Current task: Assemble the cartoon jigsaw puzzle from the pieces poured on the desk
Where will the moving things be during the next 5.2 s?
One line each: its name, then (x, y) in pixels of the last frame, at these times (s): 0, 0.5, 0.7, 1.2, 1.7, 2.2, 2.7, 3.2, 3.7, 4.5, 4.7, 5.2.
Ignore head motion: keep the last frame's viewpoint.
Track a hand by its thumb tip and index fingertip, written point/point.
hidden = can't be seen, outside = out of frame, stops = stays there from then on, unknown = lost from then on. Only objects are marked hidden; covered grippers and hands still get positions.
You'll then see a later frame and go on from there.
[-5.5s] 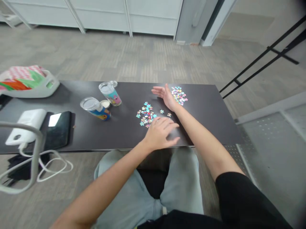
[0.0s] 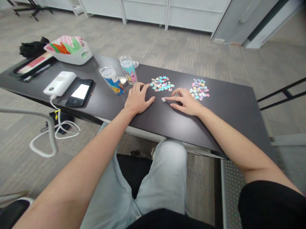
white multicolored puzzle piece: (164, 99) (165, 102) (167, 103) (170, 103) (171, 102) (171, 102) (170, 102) (170, 102) (172, 98) stops
pink puzzle piece: hidden hidden hidden hidden (159, 101) (158, 99) (161, 102) (168, 109) stops
left hand: (153, 98)/(149, 85) (155, 100)/(157, 91) (156, 101)/(157, 91) (157, 101)/(158, 93) (158, 102)/(157, 101) (154, 97)/(156, 96) (160, 103)/(161, 102) (166, 106)/(165, 97) (165, 103)/(163, 94) (166, 99)/(164, 90) (165, 99)/(162, 89) (167, 98)/(165, 86)
right hand: (170, 105)/(164, 99) (170, 105)/(163, 102) (170, 105)/(167, 103) (170, 105)/(166, 103) (169, 103)/(170, 101) (171, 102)/(169, 101) (172, 99)/(169, 91) (171, 101)/(167, 96) stops

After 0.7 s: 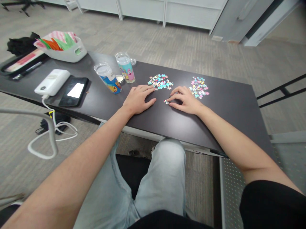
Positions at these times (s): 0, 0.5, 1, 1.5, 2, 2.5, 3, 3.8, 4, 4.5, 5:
white multicolored puzzle piece: (166, 102) (168, 102) (169, 101) (169, 101) (169, 101) (169, 101) (171, 96) stops
pink puzzle piece: hidden hidden (157, 100) (156, 98) (160, 101) (167, 108) stops
left hand: (155, 100)/(156, 89) (155, 100)/(156, 92) (156, 101)/(156, 100) (152, 96)/(154, 95) (159, 102)/(159, 101) (164, 105)/(164, 96) (164, 102)/(161, 92) (165, 98)/(162, 88) (163, 98)/(160, 88) (165, 97)/(163, 84) (166, 100)/(165, 91)
right hand: (169, 104)/(165, 102) (168, 104)/(165, 101) (168, 102)/(169, 100) (170, 101)/(168, 99) (170, 98)/(167, 90) (170, 100)/(165, 94) (171, 98)/(168, 95) stops

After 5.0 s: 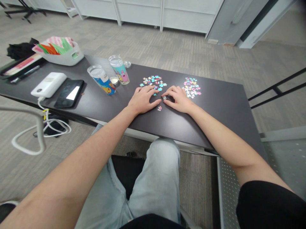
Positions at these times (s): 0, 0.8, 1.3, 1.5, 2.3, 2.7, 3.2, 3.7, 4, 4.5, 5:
turquoise puzzle piece: hidden hidden hidden hidden hidden (161, 87) (169, 90) stops
left hand: (159, 101)/(159, 92) (157, 97)/(153, 84) (157, 96)/(153, 86) (157, 96)/(151, 85) (164, 103)/(167, 86) (157, 102)/(163, 96) (149, 104)/(151, 101) (150, 105)/(152, 104) (147, 104)/(150, 100) (150, 108)/(152, 106) (150, 109)/(155, 109)
right hand: (163, 101)/(161, 98) (162, 101)/(158, 94) (163, 100)/(162, 93) (163, 100)/(162, 92) (166, 98)/(163, 96) (166, 97)/(164, 95) (175, 92)/(169, 90) (173, 92)/(170, 90) (175, 92)/(174, 90) (171, 97)/(173, 100) (165, 97)/(166, 98)

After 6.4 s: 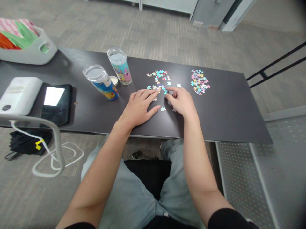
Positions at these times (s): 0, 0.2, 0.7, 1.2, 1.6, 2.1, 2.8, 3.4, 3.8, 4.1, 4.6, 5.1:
light teal puzzle piece: (163, 109) (163, 109) (163, 109) (163, 109) (163, 109) (163, 109) (163, 109) (170, 105) (172, 106) (172, 107) (164, 109) (159, 109)
yellow and pink puzzle piece: (155, 99) (155, 99) (154, 97) (154, 96) (156, 99) (155, 100) (163, 100) hidden hidden hidden (154, 101) (155, 101)
left hand: (157, 107)/(159, 93) (157, 107)/(160, 95) (154, 101)/(154, 95) (144, 96)/(150, 94) (153, 101)/(156, 100) (157, 105)/(161, 97) (159, 107)/(163, 103) (168, 114)/(170, 110) (172, 116)/(172, 112) (170, 114)/(172, 110) (161, 110)/(164, 110) (152, 104)/(156, 101)
right hand: (167, 95)/(164, 89) (167, 94)/(165, 89) (161, 100)/(160, 90) (160, 99)/(157, 94) (161, 99)/(159, 93) (164, 96)/(162, 90) (171, 107)/(174, 103) (173, 111)/(174, 106) (174, 109)/(175, 106) (174, 110)/(175, 106) (172, 109)/(173, 103) (170, 104)/(171, 103)

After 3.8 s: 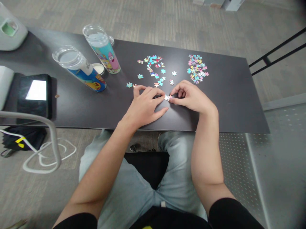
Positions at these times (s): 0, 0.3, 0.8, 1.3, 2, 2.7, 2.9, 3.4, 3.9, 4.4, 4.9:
light teal puzzle piece: (166, 97) (166, 98) (158, 100) (152, 100) (142, 98) (139, 97) stops
yellow and pink puzzle piece: hidden hidden (146, 92) (148, 92) (151, 98) (154, 100) stops
left hand: (166, 108)/(167, 103) (164, 106)/(166, 102) (155, 102)/(158, 102) (144, 96)/(149, 92) (141, 98)/(143, 91) (133, 90)/(139, 89) (135, 92)/(139, 88) (144, 92)/(141, 79) (143, 93)/(138, 79) (151, 93)/(142, 78) (151, 93)/(142, 78)
right hand: (168, 101)/(170, 97) (168, 102)/(170, 97) (166, 100)/(168, 94) (165, 95)/(166, 94) (153, 98)/(149, 97) (163, 89)/(162, 81) (163, 89)/(161, 81) (160, 92)/(158, 84) (154, 94)/(150, 86) (152, 96)/(148, 87) (158, 88)/(156, 87)

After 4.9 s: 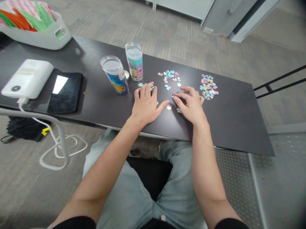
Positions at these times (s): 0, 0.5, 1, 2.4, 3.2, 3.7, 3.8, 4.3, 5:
dark blue puzzle piece: hidden hidden (162, 89) (160, 94) (151, 98) (149, 101) (149, 101) hidden hidden
pink and white puzzle piece: hidden hidden hidden (165, 98) (167, 100) (167, 100) (167, 100) (167, 101) (168, 108)
left hand: (166, 101)/(159, 87) (168, 105)/(165, 94) (166, 102)/(162, 90) (157, 94)/(158, 96) (151, 99)/(154, 100) (156, 105)/(159, 101) (159, 104)/(161, 99) (163, 101)/(166, 100) (165, 108)/(167, 102)
right hand: (173, 98)/(170, 96) (169, 96)/(166, 92) (168, 93)/(168, 90) (167, 99)/(165, 97) (169, 98)/(166, 98) (169, 99)/(168, 100) (169, 102)/(170, 102) (171, 108)/(172, 105) (164, 104)/(171, 101)

